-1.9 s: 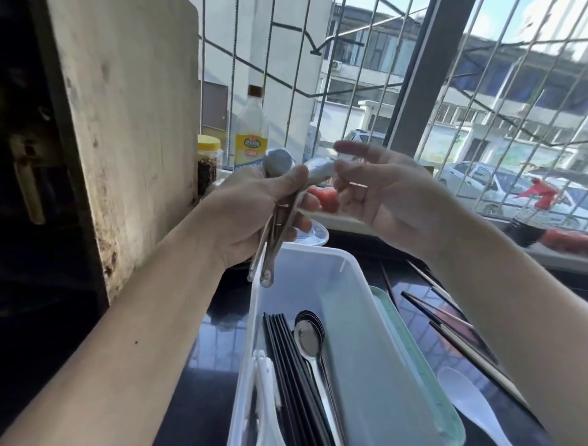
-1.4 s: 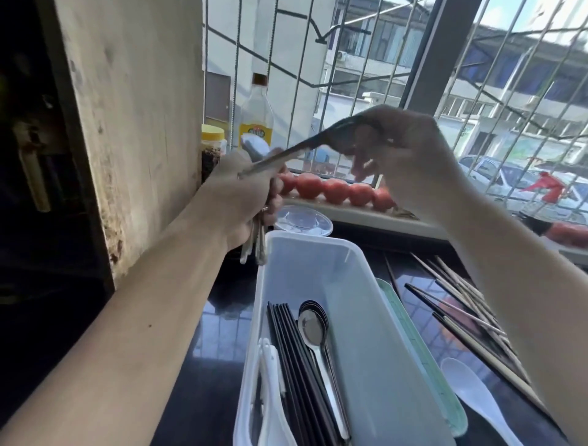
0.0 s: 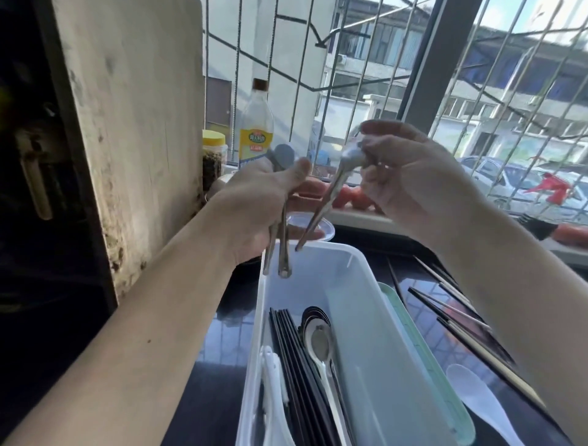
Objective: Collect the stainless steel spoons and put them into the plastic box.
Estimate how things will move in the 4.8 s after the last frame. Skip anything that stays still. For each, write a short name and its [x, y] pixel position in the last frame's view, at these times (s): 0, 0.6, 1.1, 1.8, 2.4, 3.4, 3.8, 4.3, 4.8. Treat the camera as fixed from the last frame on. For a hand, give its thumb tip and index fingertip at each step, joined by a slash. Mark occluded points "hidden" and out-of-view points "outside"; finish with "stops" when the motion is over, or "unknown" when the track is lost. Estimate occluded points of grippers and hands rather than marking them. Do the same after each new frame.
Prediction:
stainless steel spoon: [331, 194] [316, 370] [323, 366] [328, 363] hidden hidden hidden hidden hidden
stainless steel spoon: [284, 213] [267, 216] [266, 217] [296, 200] [333, 360] [326, 369] hidden hidden hidden
stainless steel spoon: [274, 221] [260, 216] [259, 217] [287, 217] [268, 205] [320, 214] [326, 374] [334, 377] [324, 364]
left hand: [309, 161]/[314, 178] [278, 163]/[279, 174] [284, 167]/[287, 174] [333, 168]/[333, 174] [282, 165]/[297, 167] [322, 183]/[332, 181] [305, 177]/[312, 169] [318, 185]/[326, 182] [342, 196]/[352, 197]
right hand: [361, 145]/[356, 135] [310, 315]/[320, 314] [315, 302]/[310, 302] [334, 155]/[321, 162] [321, 294]/[328, 305] [355, 162]/[350, 163] [320, 311]/[308, 314] [307, 324]/[299, 315] [361, 257]/[359, 260]

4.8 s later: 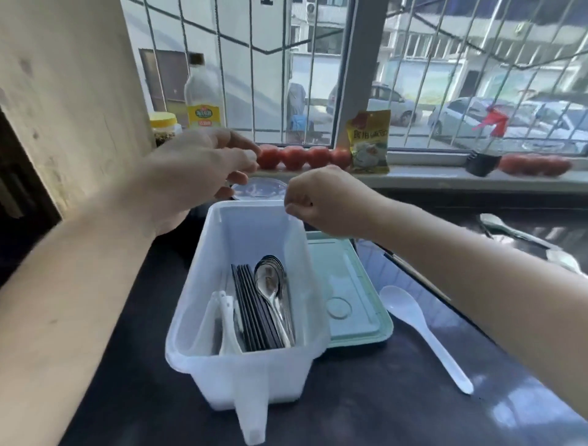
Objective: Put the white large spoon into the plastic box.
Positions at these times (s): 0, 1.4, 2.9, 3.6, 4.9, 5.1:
small white round spoon: [514, 232] [514, 232] [382, 162] [257, 251] [283, 317] [273, 292]
large white long-handled spoon: [565, 263] [551, 246] [385, 132] [132, 202] [151, 213] [158, 224]
left hand: [253, 155]/[261, 155] [519, 265]/[531, 269] [359, 144]/[387, 138] [145, 197]/[170, 197] [162, 208]/[184, 209] [168, 209]/[194, 208]
right hand: [288, 206]/[289, 210] [543, 263]/[541, 266] [398, 171]/[397, 187] [286, 271]/[286, 276] [269, 300]/[281, 312] [248, 215]/[250, 223]

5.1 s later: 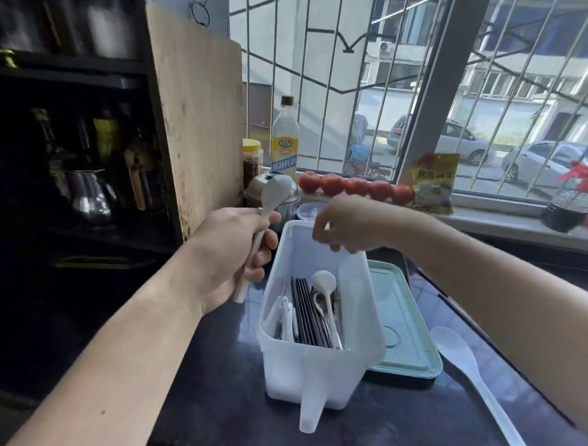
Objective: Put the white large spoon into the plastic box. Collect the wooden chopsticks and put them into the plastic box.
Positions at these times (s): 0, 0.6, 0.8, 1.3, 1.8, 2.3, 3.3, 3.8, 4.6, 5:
large white long-handled spoon: [260, 232] [330, 273] [327, 305] [332, 324] [331, 314] hidden hidden hidden hidden hidden
bundle of wooden chopsticks: [480, 324] [480, 324] [480, 324] [480, 324] [480, 324] [480, 324] [480, 324] [480, 324] [479, 335] [496, 310]
left hand: [265, 221]/[281, 223] [335, 243]/[329, 254] [293, 235]/[296, 237] [291, 266]/[288, 258] [285, 247]/[290, 243] [467, 332]/[481, 321] [444, 332]/[447, 336] [437, 329]/[438, 330] [436, 328]/[445, 329] [460, 325]/[464, 301]
right hand: [318, 235]/[317, 241] [316, 238]/[317, 242] [318, 273]/[321, 278] [313, 314]/[320, 301] [316, 289]/[327, 287] [505, 289]/[504, 294] [478, 339]/[470, 324] [509, 337]/[512, 342] [512, 352]/[505, 345] [533, 336]/[526, 332]

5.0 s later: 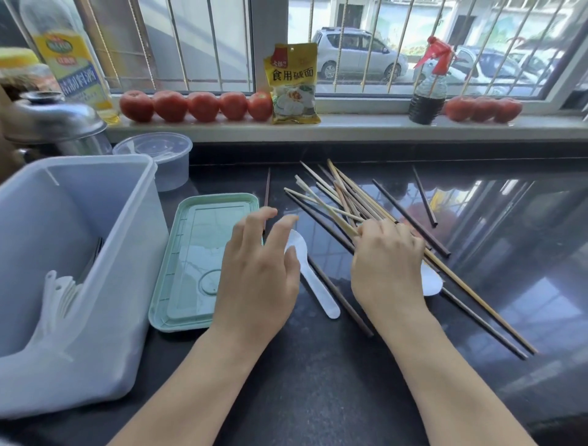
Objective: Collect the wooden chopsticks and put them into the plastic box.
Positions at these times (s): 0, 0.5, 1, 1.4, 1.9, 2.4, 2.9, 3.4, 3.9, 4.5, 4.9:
bundle of wooden chopsticks: [340, 221] [249, 171] [237, 193] [245, 191] [222, 187] [235, 162] [303, 186] [258, 216] [243, 225] [243, 228] [223, 227]
wooden chopstick: [326, 207] [326, 207] [325, 205] [326, 144] [232, 191] hidden hidden hidden hidden hidden hidden
pair of wooden chopsticks: hidden hidden hidden hidden hidden [284, 186] [330, 213] hidden hidden hidden hidden
wooden chopstick: hidden hidden hidden hidden [395, 273] [395, 273] [395, 273] [382, 247] [373, 229] [283, 215] hidden
left hand: [285, 250]/[289, 220] [241, 208]/[251, 221] [254, 225]/[270, 214] [258, 223]/[272, 213] [247, 216]/[257, 203] [227, 204]/[239, 184] [268, 218]/[282, 217] [260, 223]/[271, 229] [255, 228]/[271, 225] [253, 225]/[275, 223] [225, 219]/[240, 220]
right hand: [366, 240]/[360, 238] [368, 174]/[371, 165] [363, 214]/[366, 218] [344, 188]/[336, 198] [266, 241]/[257, 249] [361, 189]/[352, 194] [386, 173]/[376, 181] [369, 240]/[366, 241] [345, 228]/[334, 229] [297, 236]/[285, 237] [344, 221]/[325, 211]

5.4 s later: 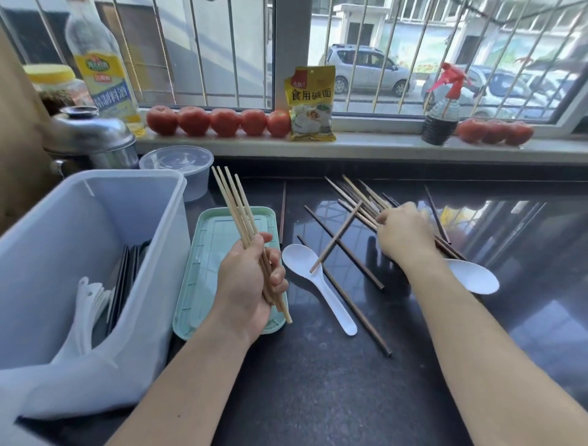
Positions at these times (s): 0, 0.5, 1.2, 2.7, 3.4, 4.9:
bundle of wooden chopsticks: [252, 241] [258, 240] [258, 244] [290, 194] [317, 219] outside
wooden chopstick: hidden hidden hidden [345, 143] [369, 202] [93, 321]
left hand: [258, 239]/[272, 237] [265, 239]/[277, 239] [264, 241]/[278, 240] [297, 232]/[312, 213] [326, 242]/[340, 228] outside
right hand: [386, 225]/[381, 221] [362, 228]/[358, 218] [353, 217]/[355, 215] [299, 222]/[293, 207] [311, 215]/[295, 218] [89, 261]/[92, 271]

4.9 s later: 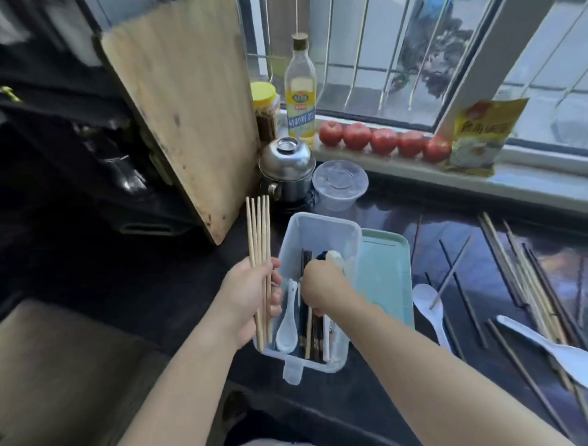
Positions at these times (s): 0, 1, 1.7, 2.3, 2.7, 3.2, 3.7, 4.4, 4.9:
bundle of wooden chopsticks: [260, 269] [239, 294] [225, 283] [268, 282] [228, 284] [236, 287] hidden hidden hidden
wooden chopstick: [309, 322] [302, 308] [302, 308] hidden hidden hidden hidden hidden hidden
wooden chopstick: hidden hidden [315, 277] [292, 316] [292, 316] hidden hidden hidden hidden
wooden chopstick: hidden hidden hidden [280, 256] [331, 262] [314, 315] [311, 302] hidden hidden
wooden chopstick: hidden hidden hidden hidden hidden hidden [327, 256] [308, 325] hidden
wooden chopstick: hidden hidden hidden hidden hidden hidden [241, 287] [283, 261] [312, 315]
left hand: [269, 263]/[279, 266] [249, 279]/[261, 281] [231, 266]/[245, 270] [281, 262]/[288, 280] [235, 264]/[251, 274] [245, 272]/[262, 267] [249, 269]/[266, 270] [284, 263]/[299, 262] [239, 286]/[242, 271]
right hand: [308, 287]/[305, 289] [323, 297]/[319, 296] [316, 265]/[323, 275] [284, 253]/[277, 270] [328, 223]/[336, 242] [305, 264]/[306, 280] [333, 225]/[336, 247] [280, 290]/[287, 316] [302, 306]/[303, 308]

